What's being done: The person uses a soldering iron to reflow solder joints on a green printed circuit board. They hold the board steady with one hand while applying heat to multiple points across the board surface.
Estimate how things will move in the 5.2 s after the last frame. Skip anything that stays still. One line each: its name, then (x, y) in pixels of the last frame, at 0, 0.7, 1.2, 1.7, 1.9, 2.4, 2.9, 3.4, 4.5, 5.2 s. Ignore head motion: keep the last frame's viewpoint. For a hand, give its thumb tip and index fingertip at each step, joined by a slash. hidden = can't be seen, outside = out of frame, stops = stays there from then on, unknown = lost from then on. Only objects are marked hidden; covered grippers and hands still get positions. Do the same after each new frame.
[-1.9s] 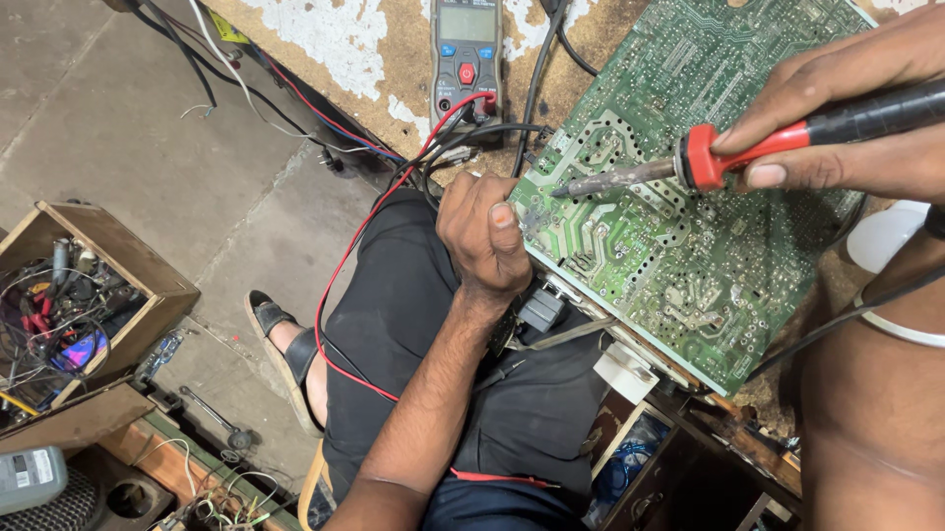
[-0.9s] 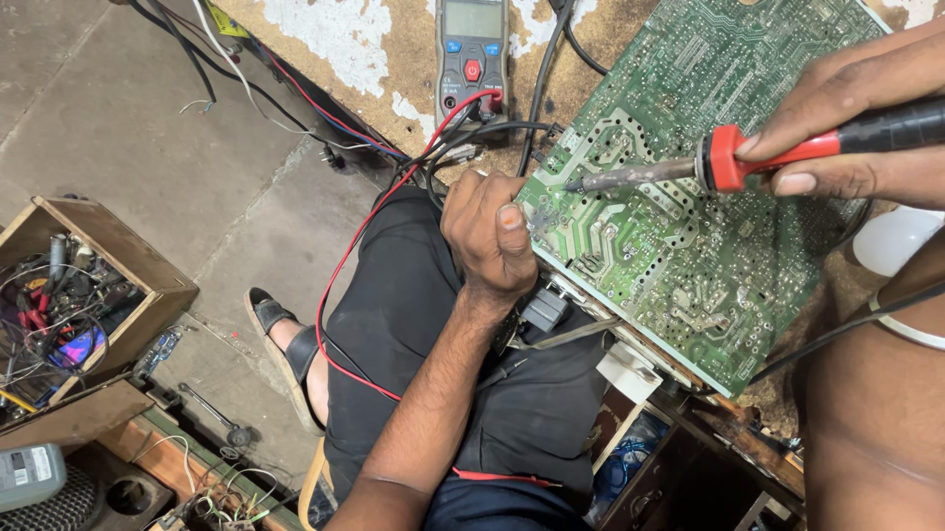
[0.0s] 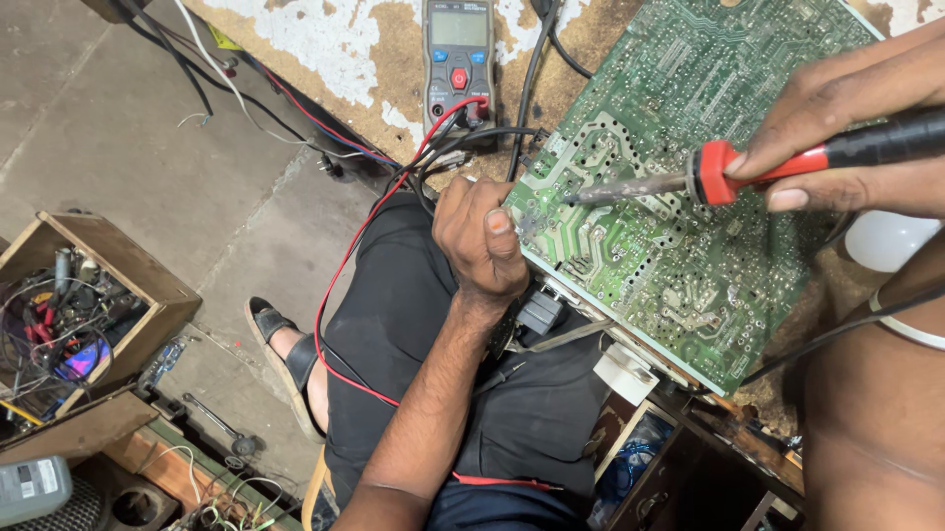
red and black soldering iron: (716, 173) (774, 200) (756, 203) (759, 209) (758, 213) (775, 227) (775, 239) (771, 235) (770, 228) (774, 213)
right hand: (785, 203)/(750, 173) (856, 229)/(809, 199) (840, 239)/(789, 200) (840, 243)/(793, 224) (835, 244)/(790, 227) (851, 259)/(810, 233) (855, 271)/(814, 244) (850, 264)/(810, 240) (844, 254)/(800, 247) (856, 245)/(809, 223)

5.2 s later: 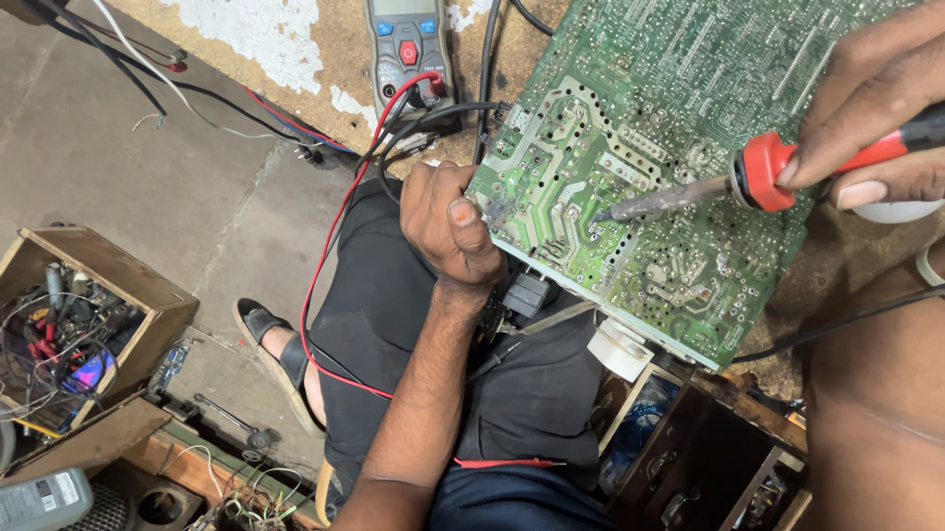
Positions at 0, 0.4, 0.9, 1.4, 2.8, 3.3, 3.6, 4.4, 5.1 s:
red and black soldering iron: (766, 171) (740, 216) (936, 442) outside outside hidden hidden (854, 362) (851, 362)
green printed circuit board: (675, 148) (656, 175) (647, 174) (648, 161) (662, 178) (688, 186) (695, 189) (676, 188) (671, 180)
left hand: (464, 201)/(483, 176) (443, 217)/(467, 198) (420, 243)/(452, 203) (425, 249)/(446, 204) (444, 248)/(461, 206) (460, 248)/(479, 207) (462, 246)/(481, 208) (459, 239)/(476, 207) (458, 230)/(475, 203)
right hand: (857, 199)/(805, 179) (808, 254)/(770, 226) outside outside outside outside/(937, 530) outside/(928, 524) (900, 384)/(862, 378) (901, 373)/(866, 380)

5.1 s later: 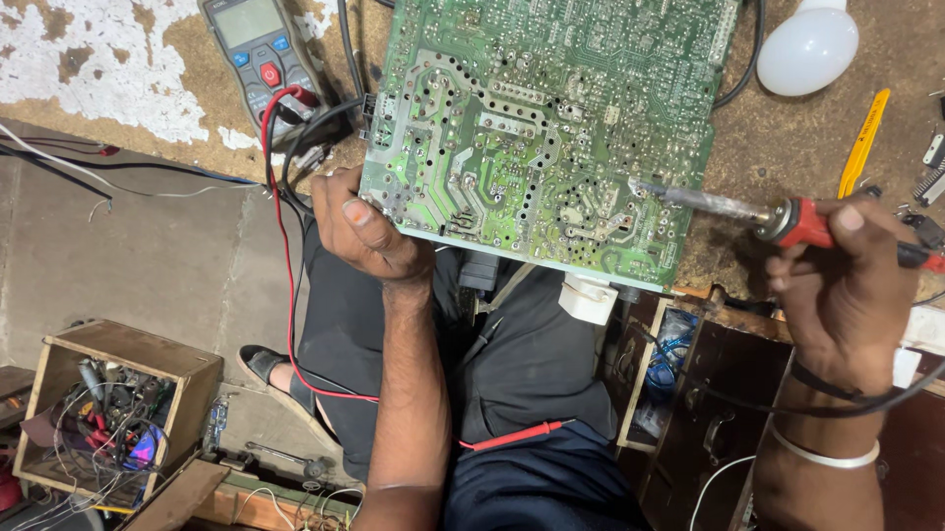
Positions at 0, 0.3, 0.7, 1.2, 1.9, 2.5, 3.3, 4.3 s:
red and black soldering iron: (800, 224) (800, 256) (783, 273) (790, 276) (779, 282) (778, 281) (789, 229) (814, 101)
green printed circuit board: (552, 97) (553, 99) (551, 102) (551, 102) (552, 101) (550, 98) (570, 87) (591, 80)
left hand: (355, 205)/(384, 177) (354, 204)/(388, 180) (354, 204)/(386, 178) (353, 206)/(385, 178) (352, 206)/(384, 177) (353, 207)/(385, 178) (351, 204)/(385, 168) (380, 199)/(402, 155)
right hand: (849, 221)/(820, 238) (826, 274)/(843, 266) (789, 305)/(823, 288) (795, 309)/(828, 300) (785, 311)/(818, 300) (783, 305)/(811, 297) (840, 269)/(840, 230) (907, 97)/(869, 70)

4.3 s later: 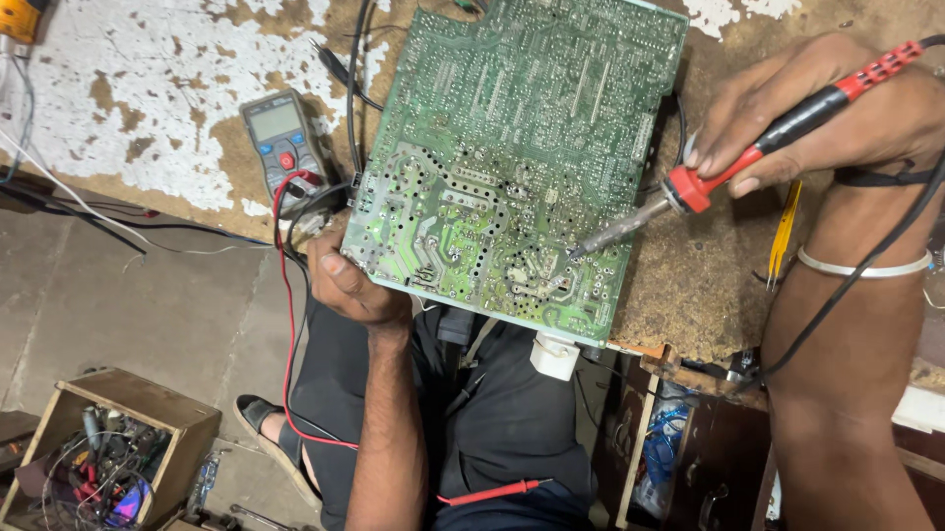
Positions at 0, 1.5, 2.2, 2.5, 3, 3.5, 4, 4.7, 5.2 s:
green printed circuit board: (511, 170) (496, 173) stops
right hand: (757, 187)/(722, 167) (735, 180)/(714, 155) (734, 178)/(712, 157) (725, 172)/(705, 154) (738, 183)/(707, 155) (738, 182)/(709, 160) (743, 182)/(714, 162) (750, 178)/(723, 156) (743, 186)/(717, 166)

